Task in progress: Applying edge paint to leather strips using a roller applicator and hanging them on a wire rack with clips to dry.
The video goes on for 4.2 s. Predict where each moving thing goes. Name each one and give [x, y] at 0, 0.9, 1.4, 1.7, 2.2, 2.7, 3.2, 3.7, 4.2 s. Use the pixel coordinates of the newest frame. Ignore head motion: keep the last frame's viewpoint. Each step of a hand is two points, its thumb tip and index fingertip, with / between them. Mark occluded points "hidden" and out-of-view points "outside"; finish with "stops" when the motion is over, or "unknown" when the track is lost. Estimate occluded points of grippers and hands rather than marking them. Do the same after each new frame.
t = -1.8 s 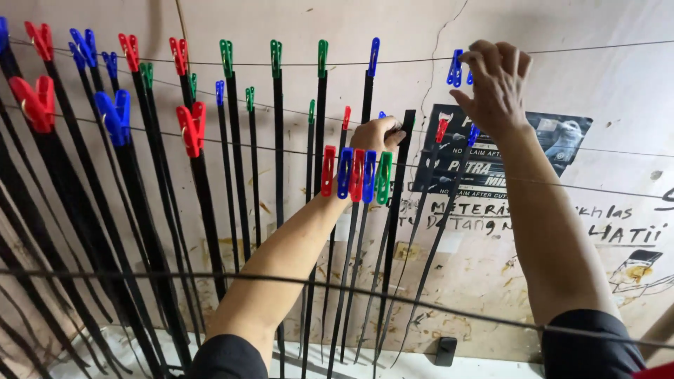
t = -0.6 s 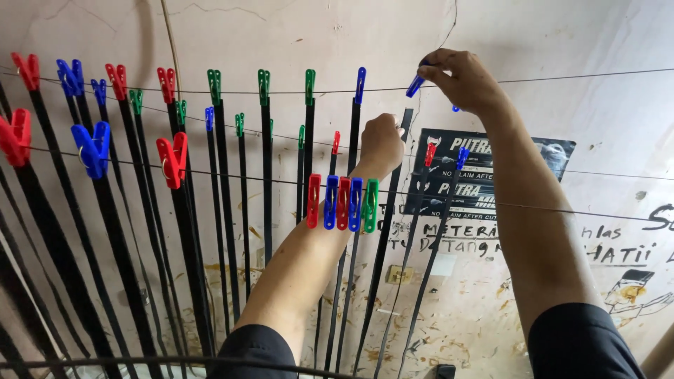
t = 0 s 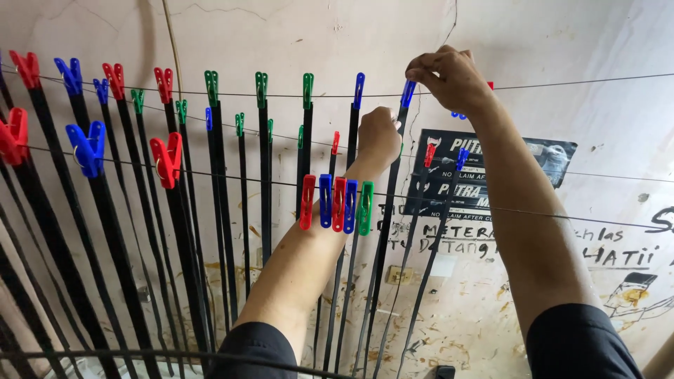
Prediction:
black leather strip: [382, 237] [374, 249] [376, 275] [376, 275] [376, 275] [376, 275] [376, 275] [376, 275] hidden
left hand: [391, 133]/[394, 134] [393, 174]/[391, 159] [355, 330]/[352, 333] outside outside outside outside outside outside
right hand: [410, 72]/[408, 78] [434, 80]/[433, 63] [415, 240]/[417, 232] [383, 350]/[382, 342] outside outside outside outside outside

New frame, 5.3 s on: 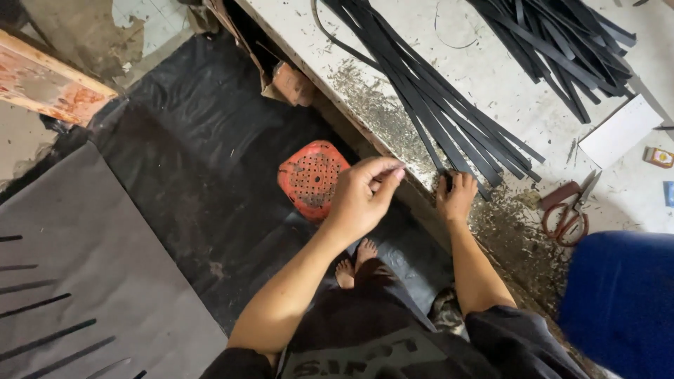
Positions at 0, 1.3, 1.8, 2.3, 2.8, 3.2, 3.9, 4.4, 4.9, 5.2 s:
black leather strip: [413, 121] [416, 125] [424, 135] [440, 115] [603, 162] outside outside outside hidden hidden
left hand: [404, 172]/[405, 167] [403, 197]/[406, 192] [430, 200]/[430, 195] [524, 171]/[522, 166] [566, 167]/[571, 158] [646, 224]/[642, 221] outside outside outside outside
right hand: [441, 178]/[450, 175] [442, 177]/[449, 173] [446, 175]/[452, 175] [484, 157]/[492, 154] [541, 176]/[550, 173] [670, 260]/outside [642, 297]/[668, 296] outside outside outside

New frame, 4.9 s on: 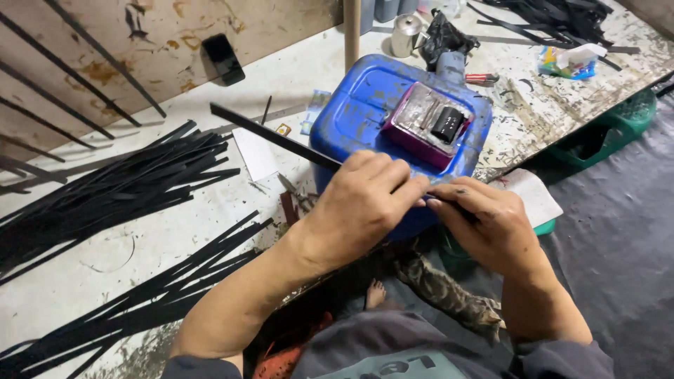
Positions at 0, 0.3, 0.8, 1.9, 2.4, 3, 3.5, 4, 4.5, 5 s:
black leather strip: [423, 197] [444, 146] [459, 131] [421, 116] [395, 153] [382, 157] stops
purple edge paint roller applicator: [428, 125] [428, 125] [428, 125] [428, 125] [427, 130] [438, 138] stops
left hand: [417, 188]/[407, 183] [430, 146]/[422, 127] [428, 120]/[438, 116] [383, 114]/[411, 98] [392, 149]/[395, 135] [400, 134]/[394, 121] [401, 132]/[398, 119] stops
right hand: [436, 202]/[432, 191] [476, 164]/[469, 154] [473, 146]/[462, 140] [442, 135]/[435, 127] [441, 117]/[432, 119] [435, 79]/[429, 92] stops

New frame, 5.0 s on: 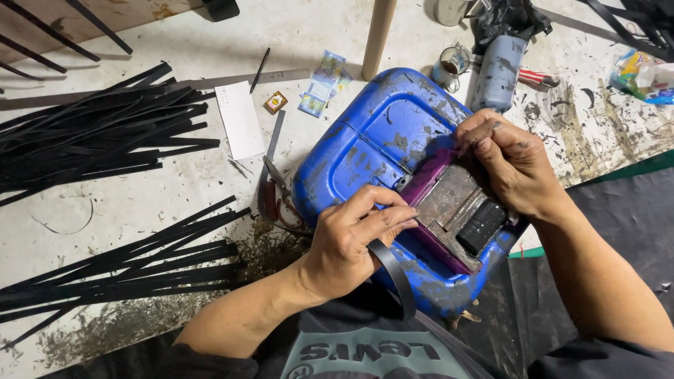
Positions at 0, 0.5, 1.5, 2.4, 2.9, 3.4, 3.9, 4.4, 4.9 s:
black leather strip: [380, 251] [380, 250] [379, 250] [392, 252] [370, 226] [422, 225] [467, 206] [452, 199] [453, 199]
left hand: [409, 221]/[413, 210] [408, 219]/[413, 210] [413, 226]/[414, 205] [413, 245]/[365, 207] [333, 219]/[275, 181] [400, 221]/[411, 195] [447, 193]/[448, 184] [431, 181]/[436, 172] [423, 183]/[441, 179]
right hand: [481, 143]/[465, 156] [479, 141]/[463, 155] [485, 140]/[466, 153] [489, 261]/[484, 213] [426, 289]/[425, 272] [469, 288]/[470, 263] [501, 241]/[500, 226] [478, 228]/[483, 222] [482, 226]/[485, 226]

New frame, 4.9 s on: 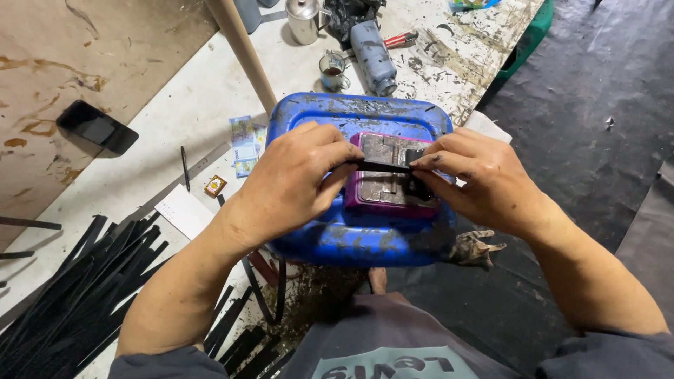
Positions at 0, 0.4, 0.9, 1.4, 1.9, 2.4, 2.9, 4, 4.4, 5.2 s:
black leather strip: [381, 166] [405, 169] [423, 168] [427, 170] [419, 169] [389, 153] [418, 155] [422, 155] [426, 156] [418, 152]
left hand: [352, 169]/[361, 158] [384, 173]/[381, 170] [402, 171]/[398, 175] [404, 174]/[396, 176] [403, 174]/[403, 175] [368, 156]/[368, 155] [398, 160]/[392, 158] [397, 156]/[396, 158] stops
right hand: [416, 171]/[418, 170] [447, 181]/[450, 179] [437, 173]/[435, 171] [458, 173]/[459, 173] [443, 169]/[439, 171] [416, 152]/[423, 152] [442, 160]/[440, 158] [450, 160]/[457, 162] [466, 166]/[478, 176] [436, 160]/[449, 163]

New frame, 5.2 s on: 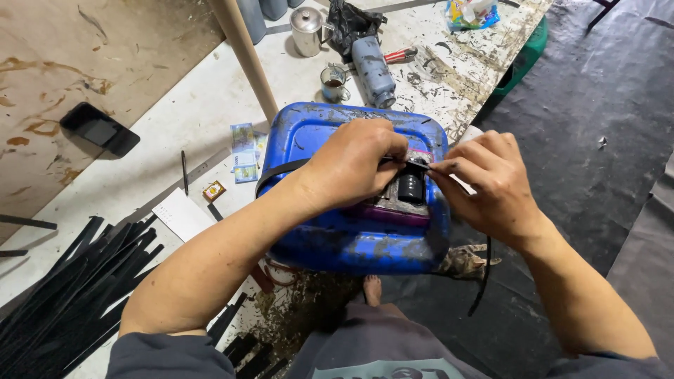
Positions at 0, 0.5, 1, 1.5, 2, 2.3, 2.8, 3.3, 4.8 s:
right hand: [432, 171]/[444, 174] [440, 171]/[452, 177] [447, 173]/[453, 178] [452, 174]/[458, 180] [447, 174]/[458, 180] [431, 172]/[443, 173] [429, 173]/[442, 173] [433, 169]/[441, 173] [433, 173]/[449, 176]

